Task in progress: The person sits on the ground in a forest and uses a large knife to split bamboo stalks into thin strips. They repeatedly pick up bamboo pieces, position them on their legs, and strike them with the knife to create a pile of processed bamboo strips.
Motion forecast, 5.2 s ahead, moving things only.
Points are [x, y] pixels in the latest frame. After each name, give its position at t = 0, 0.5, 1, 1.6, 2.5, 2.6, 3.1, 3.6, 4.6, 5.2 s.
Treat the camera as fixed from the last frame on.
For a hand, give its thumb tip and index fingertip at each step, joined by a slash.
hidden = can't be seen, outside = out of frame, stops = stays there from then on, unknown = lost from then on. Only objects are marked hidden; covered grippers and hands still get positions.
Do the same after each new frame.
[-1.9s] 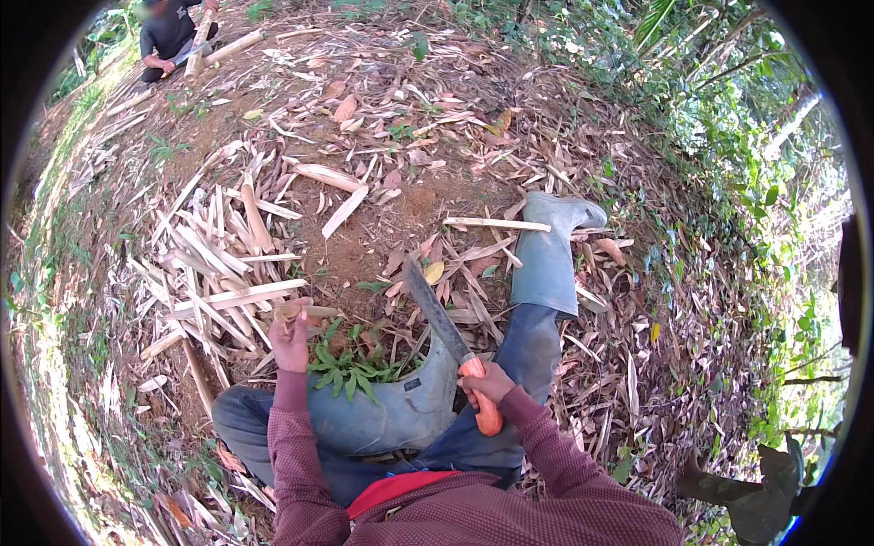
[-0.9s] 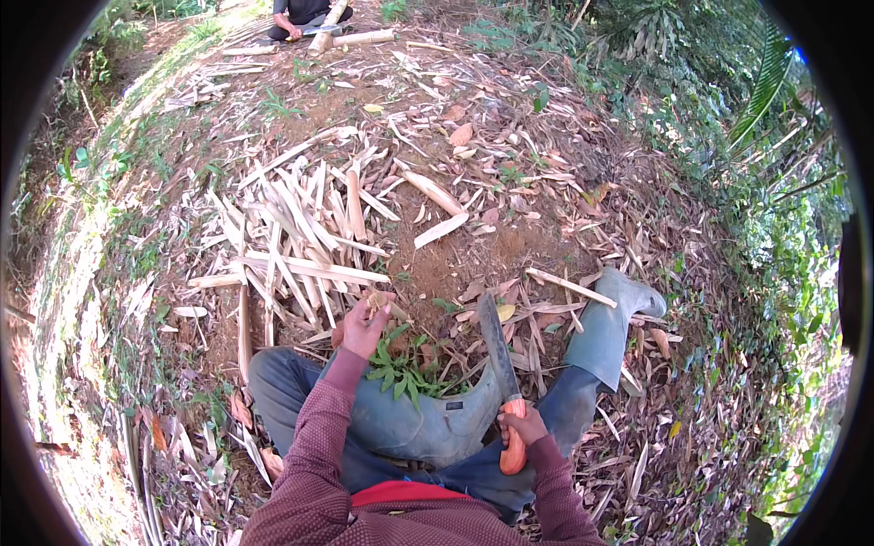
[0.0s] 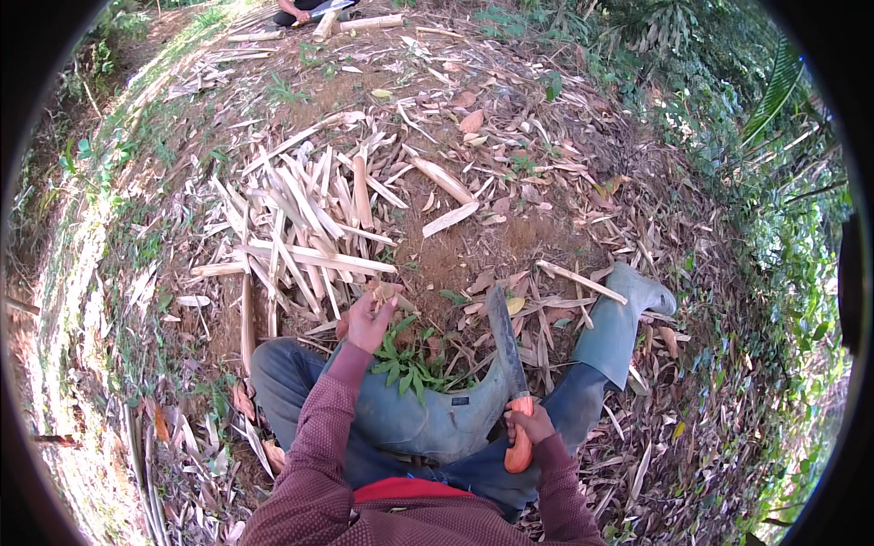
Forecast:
machete with orange handle: [513, 377] [473, 297] [424, 285] [429, 243] [432, 291] [433, 291] [444, 329] [485, 344] [477, 389] [477, 389]
short bamboo piece: [392, 295] [417, 277] [412, 279] [358, 291] [436, 274] [438, 269] [431, 288] [353, 241] hidden hidden
thin pale bamboo piece: [582, 281] [582, 281] [582, 281] [582, 281] [582, 281] [582, 281] [582, 281] [582, 281] [585, 277] [412, 321]
left hand: [393, 301]/[398, 292] [420, 288]/[420, 274] [420, 286]/[417, 275] [359, 302]/[347, 279] [445, 276]/[439, 271] [448, 275]/[442, 268] [438, 288]/[439, 282] [346, 210]/[354, 218] [407, 318]/[402, 285] [461, 312]/[463, 291]
right hand: [507, 415]/[510, 410] [467, 359]/[482, 342] [434, 342]/[454, 323] [451, 298]/[471, 284] [449, 338]/[465, 323] [452, 337]/[468, 323] [441, 348]/[448, 347] [485, 393]/[500, 380] [591, 293]/[597, 293] [478, 335]/[481, 307]

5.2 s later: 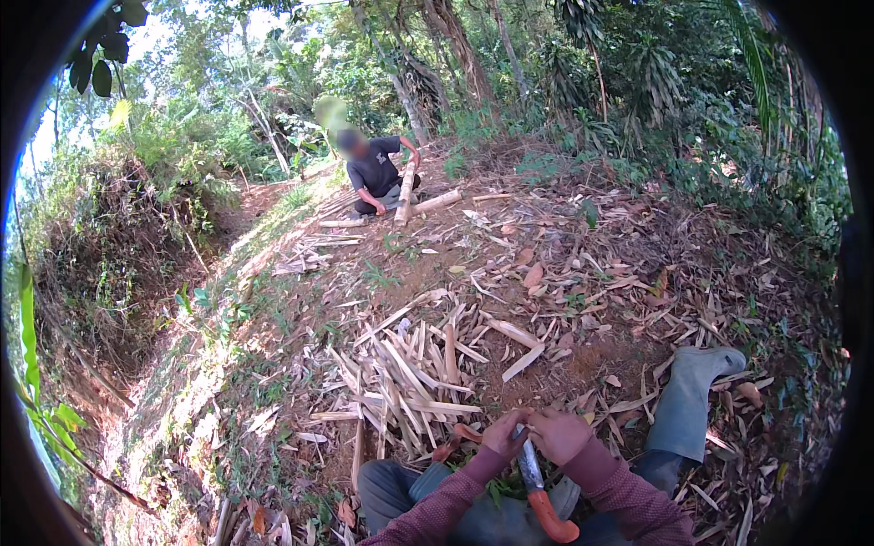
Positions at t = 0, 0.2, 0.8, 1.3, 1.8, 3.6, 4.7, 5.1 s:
machete with orange handle: [534, 482] [534, 482] [534, 468] [532, 404] [506, 389] [520, 420] [513, 428] [521, 437]
thin pale bamboo piece: [485, 438] [474, 402] [444, 424] [502, 406] [507, 406] [529, 400] [506, 414] [508, 408]
left hand: [528, 429]/[526, 413] [490, 407]/[489, 396] [446, 424]/[441, 414] [504, 408]/[506, 401] [513, 413]/[512, 405] [416, 476]/[413, 467] [508, 416]/[508, 409] [508, 407]/[506, 402]
right hand: [531, 438]/[531, 418] [548, 450]/[562, 424] [534, 506]/[550, 490] [540, 463]/[558, 440] [521, 433]/[535, 412] [531, 449]/[544, 436] [524, 458]/[536, 444] [527, 462]/[540, 448]

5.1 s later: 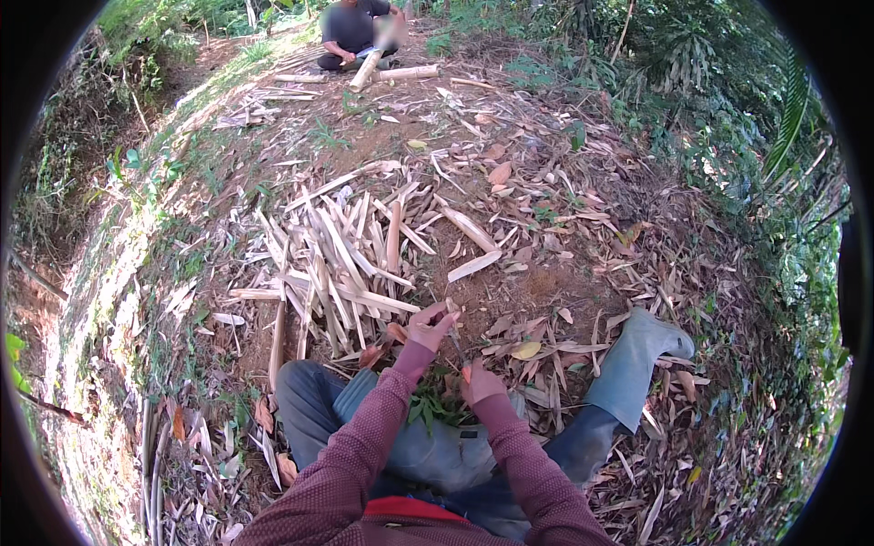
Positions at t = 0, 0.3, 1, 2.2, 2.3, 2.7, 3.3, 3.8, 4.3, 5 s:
machete with orange handle: [460, 352] [470, 369] [482, 365] [505, 409] [508, 417] [509, 425] [522, 418] [528, 417] [525, 417] [516, 422]
thin pale bamboo piece: [452, 315] [450, 304] [461, 308] [425, 299] [425, 305] [395, 251] [386, 252] stops
left hand: [453, 316]/[451, 308] [451, 306]/[449, 304] [462, 309]/[457, 307] [428, 286]/[421, 281] [435, 290]/[429, 285] [383, 235]/[366, 238] [327, 381]/[311, 358] [191, 422]/[182, 423] [186, 447]/[174, 437] [175, 370]/[168, 358]
right hand: [462, 382]/[478, 368] [486, 411]/[500, 397] [494, 401]/[507, 389] [507, 436]/[516, 433] [508, 445]/[513, 444] [511, 456]/[514, 452] [537, 433]/[527, 441] [532, 435]/[534, 444] [526, 437]/[535, 449] [513, 438]/[518, 444]

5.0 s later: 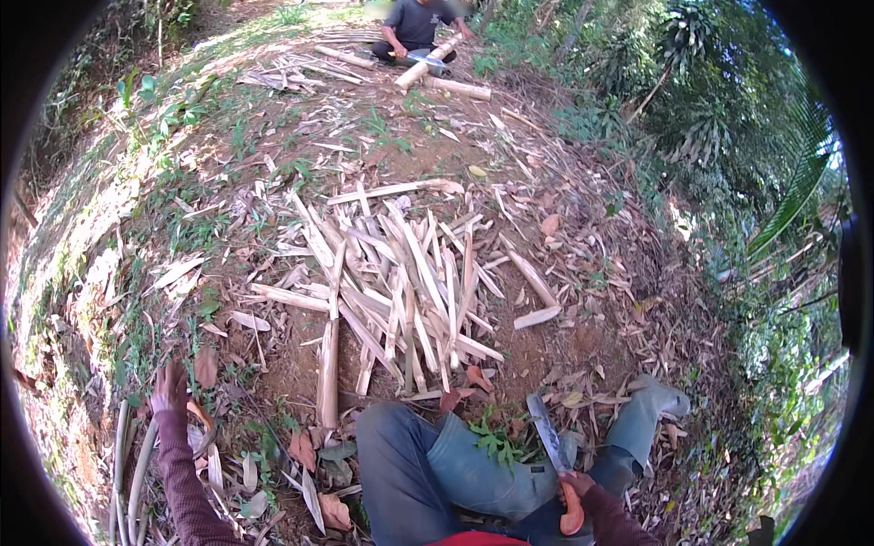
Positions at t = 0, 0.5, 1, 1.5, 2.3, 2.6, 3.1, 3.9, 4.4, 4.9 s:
machete with orange handle: [560, 461] [561, 464] [586, 449] [767, 401] [613, 389] [819, 410] [563, 388] [551, 434] [563, 395] [546, 396]
long brown bamboo stalk: [142, 471] [219, 211] [604, 325] [638, 341] [620, 353] [643, 372] [637, 369] [687, 404] [582, 367] [587, 343]
right hand: [560, 474]/[558, 480] [560, 497]/[562, 487] [567, 496]/[579, 474] [731, 417]/[747, 393] [593, 434]/[593, 423] [817, 383]/[811, 388] [544, 417]/[552, 414] [553, 441]/[556, 432] [553, 417]/[554, 415] [538, 408]/[545, 407]

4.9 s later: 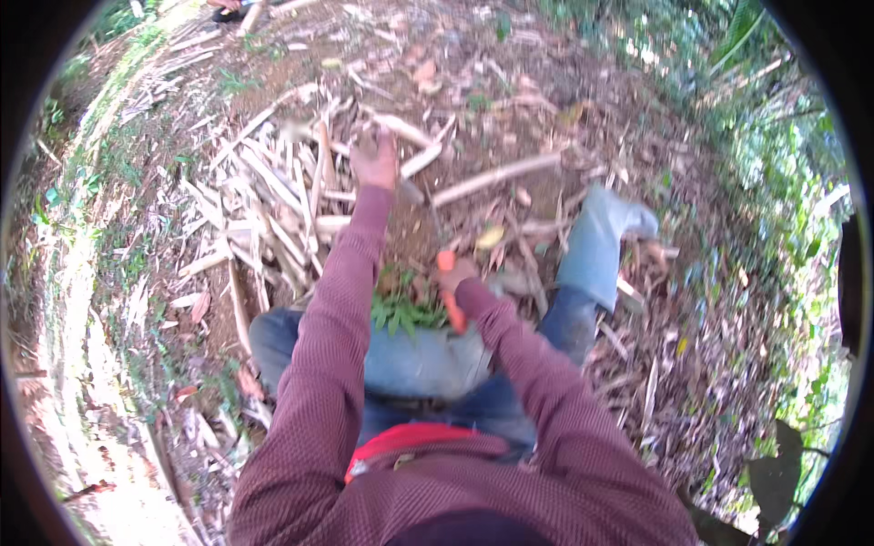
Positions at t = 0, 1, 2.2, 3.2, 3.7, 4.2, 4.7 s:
machete with orange handle: [442, 246] [483, 236] [393, 172] [448, 162] [458, 168] [458, 186] [754, 92]
long brown bamboo stalk: [392, 171] [358, 181] [394, 195] [420, 199] [433, 171] [444, 172] hidden
left hand: [382, 134]/[383, 141] [360, 139]/[349, 132] [413, 209]/[396, 202] [363, 267]/[341, 241] [284, 312]/[278, 303] [285, 313]/[281, 307] [284, 319]/[279, 313]
right hand: [436, 262]/[450, 257] [474, 302]/[479, 284] [409, 246]/[430, 227] [454, 212]/[468, 204] [462, 206]/[471, 203] [473, 211]/[496, 187] [663, 95]/[686, 69]

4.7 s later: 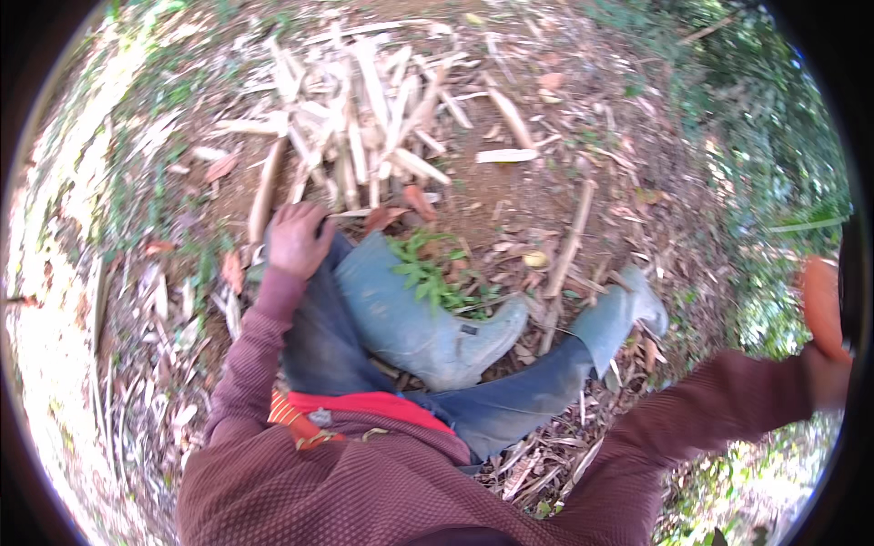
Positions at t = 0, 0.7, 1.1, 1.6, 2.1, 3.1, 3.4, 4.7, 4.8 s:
machete with orange handle: [823, 300] [825, 276] [651, 178] [572, 194] [786, 270] [489, 175] [523, 187] [203, 125] [194, 141]
long brown bamboo stalk: hidden hidden [628, 146] [565, 185] [828, 209] [496, 176] [519, 145] [187, 124] [181, 149]
left hand: [326, 221]/[324, 212] [321, 224]/[320, 218] [324, 217]/[318, 212] [335, 207]/[331, 203] [321, 220]/[319, 214] [493, 222]/[479, 229] [510, 241]/[500, 209] [115, 308]/[102, 308] [113, 308]/[99, 308]

